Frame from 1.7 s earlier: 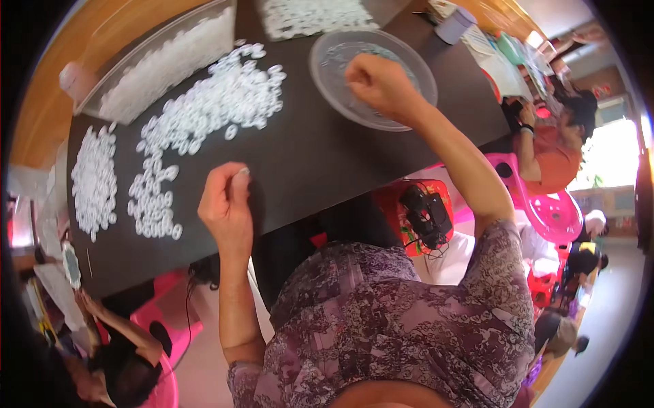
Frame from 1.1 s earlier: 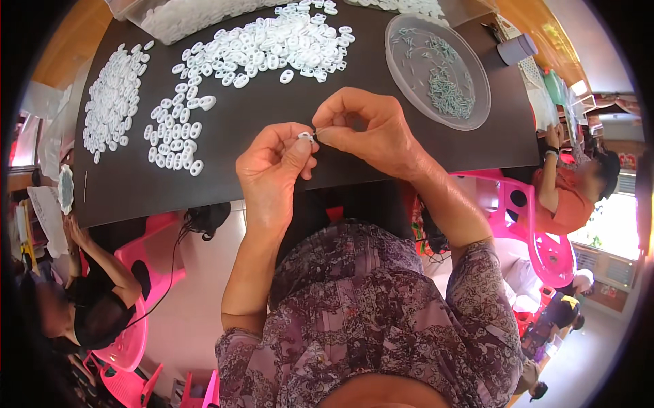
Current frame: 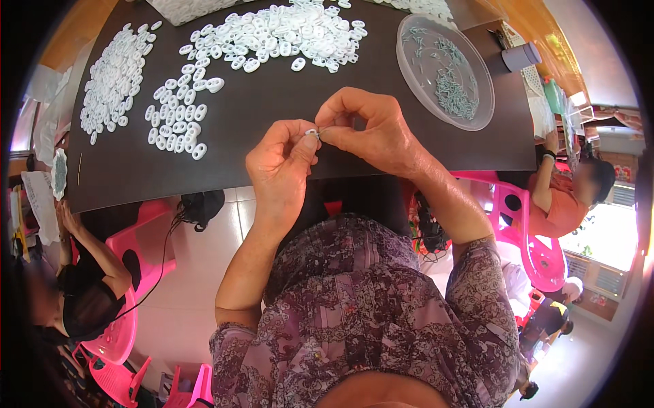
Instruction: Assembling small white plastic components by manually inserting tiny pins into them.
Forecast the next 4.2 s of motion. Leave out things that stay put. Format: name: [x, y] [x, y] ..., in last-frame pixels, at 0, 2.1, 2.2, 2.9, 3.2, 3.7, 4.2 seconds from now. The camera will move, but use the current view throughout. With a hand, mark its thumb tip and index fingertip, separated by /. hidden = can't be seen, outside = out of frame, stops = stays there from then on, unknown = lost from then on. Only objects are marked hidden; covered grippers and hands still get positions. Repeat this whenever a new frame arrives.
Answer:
small white plastic insert: [312, 134] [292, 122] [293, 122] [294, 128] [297, 128] [299, 128] [306, 130]
tiny metal spring pin: [319, 133] [301, 118] [302, 119] [301, 125] hidden hidden hidden
white oval plastic shell: [298, 64] [314, 111] [314, 110] [307, 117] [301, 122] [301, 123] [306, 123]
left hand: [315, 135]/[317, 133] [291, 125]/[293, 114] [292, 125]/[292, 114] [297, 129]/[298, 121] [298, 129]/[293, 112] [300, 128]/[298, 109] [296, 125]/[297, 111]
right hand: [326, 133]/[326, 126] [324, 104]/[315, 100] [324, 105]/[315, 101] [316, 112]/[308, 107] [311, 120]/[302, 114] [312, 126]/[309, 115] [315, 137]/[311, 117]

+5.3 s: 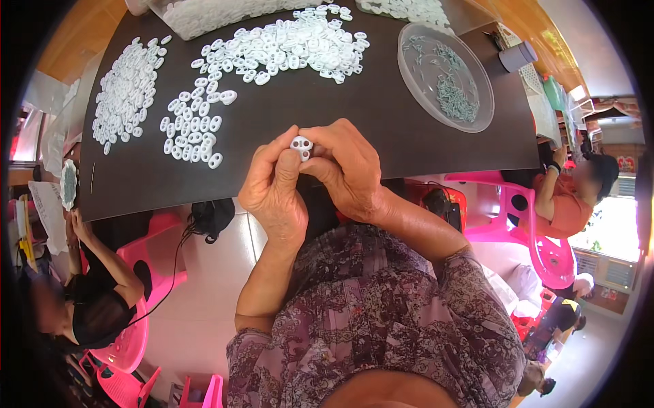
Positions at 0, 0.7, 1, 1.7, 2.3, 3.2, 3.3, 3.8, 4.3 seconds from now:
left hand: [293, 149]/[291, 130] [291, 159]/[294, 144] [291, 158]/[296, 148] [296, 123]/[294, 111] [309, 98]/[331, 81] [335, 121]/[356, 103] [345, 120]/[364, 104] [430, 92]/[430, 84] [437, 87]/[430, 93]
right hand: [305, 159]/[306, 133] [305, 160]/[309, 145] [302, 158]/[309, 145] outside [425, 45]/[426, 38] [428, 89]/[430, 89] [431, 88]/[432, 88] [441, 90]/[437, 86] [447, 95]/[443, 86]

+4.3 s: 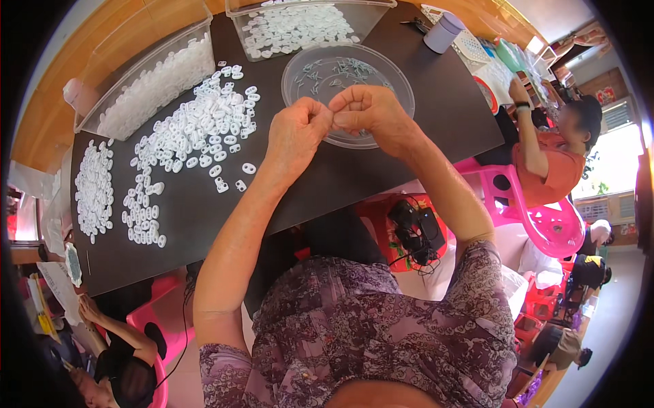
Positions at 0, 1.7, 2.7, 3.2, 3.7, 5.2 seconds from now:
small white plastic insert: hidden hidden [252, 209] [247, 212] [241, 215] [226, 214]
tiny metal spring pin: hidden [296, 164] [260, 207] [253, 209] [247, 212] [231, 209]
left hand: [328, 114]/[326, 122] [271, 178]/[271, 174] [253, 209]/[252, 204] [249, 214]/[250, 210] [240, 216]/[243, 217] [223, 216]/[226, 211]
right hand: [337, 119]/[334, 110] [304, 165]/[299, 158] [269, 205]/[264, 190] [261, 209]/[254, 196] [256, 209]/[251, 203] [256, 164]/[255, 158]

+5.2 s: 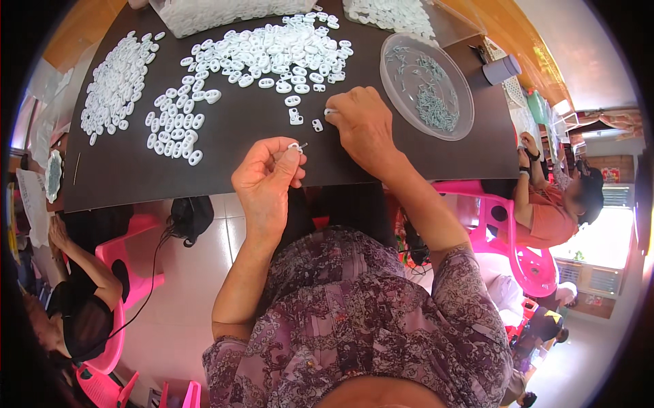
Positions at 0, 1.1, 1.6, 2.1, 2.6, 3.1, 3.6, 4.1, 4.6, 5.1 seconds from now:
small white plastic insert: [294, 148] [291, 147] [293, 148] [294, 150] [295, 149] [299, 151] [299, 151] [297, 155] [293, 158] [289, 162]
white oval plastic shell: [330, 111] [315, 140] [309, 137] [303, 141] [297, 144] [300, 147] [297, 145] [297, 148] [292, 153] [290, 153]
left hand: [294, 149]/[295, 145] [287, 145]/[289, 141] [295, 151]/[294, 142] [296, 152]/[296, 142] [291, 150]/[292, 134] [297, 154]/[296, 136] [290, 147]/[291, 134] [290, 154]/[289, 136] [280, 157]/[285, 143] [281, 158]/[283, 141]
right hand: [333, 112]/[335, 106] [318, 145]/[320, 134] [318, 136]/[315, 128] [312, 142]/[309, 132] [311, 146]/[305, 139] [314, 149]/[307, 142] [309, 160]/[305, 139] [306, 161]/[301, 138] [301, 161]/[298, 142] [303, 159]/[295, 142]

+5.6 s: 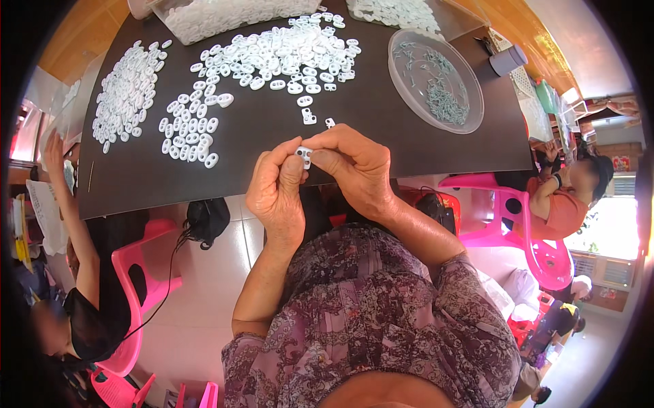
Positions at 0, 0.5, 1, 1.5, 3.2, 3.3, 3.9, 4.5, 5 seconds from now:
small white plastic insert: [307, 113] [307, 113] [307, 113] [307, 113] [328, 128] [330, 129] [324, 141] [324, 141] [321, 137]
left hand: [296, 156]/[297, 142] [291, 162]/[291, 148] [290, 163]/[293, 151] [286, 162]/[294, 153] [324, 128]/[320, 126] [326, 128]/[323, 125] [325, 141]/[322, 138] [321, 142]/[320, 138] [319, 137]/[321, 134]
right hand: [317, 154]/[309, 145] [309, 169]/[303, 147] [308, 166]/[305, 146] [307, 162]/[304, 146] [342, 129]/[338, 122] [341, 131]/[337, 125] [408, 92]/[406, 85] [415, 88]/[415, 86] [360, 124]/[359, 116]

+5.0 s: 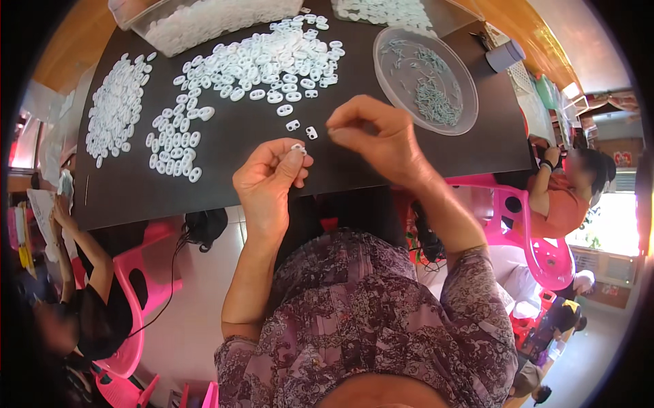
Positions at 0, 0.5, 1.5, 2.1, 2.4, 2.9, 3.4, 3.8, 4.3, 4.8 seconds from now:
small white plastic insert: [298, 149] [292, 156] [289, 161] [279, 156] [278, 157] [270, 153] [269, 153] [264, 151] [269, 156] [273, 159]
tiny metal spring pin: [329, 131] [302, 156] [299, 159] [286, 154] [289, 154] [280, 147] [280, 146] [274, 145] [280, 150] [283, 153]
white oval plastic shell: [285, 110] [285, 110] [285, 110] [285, 110] [285, 110] [285, 110] [287, 111] [287, 144] [291, 145] [292, 142]
left hand: [297, 149]/[300, 145] [295, 157]/[297, 154] [294, 163]/[297, 160] [282, 158]/[286, 153] [282, 158]/[286, 155] [269, 154]/[275, 149] [269, 154]/[274, 147] [263, 151]/[266, 146] [268, 155]/[273, 150] [273, 160]/[275, 149]
right hand: [339, 132]/[338, 124] [310, 155]/[308, 142] [307, 159]/[304, 148] [294, 153]/[291, 146] [296, 150]/[295, 147] [308, 108]/[303, 97] [295, 106]/[296, 107] [297, 142]/[294, 132] stops

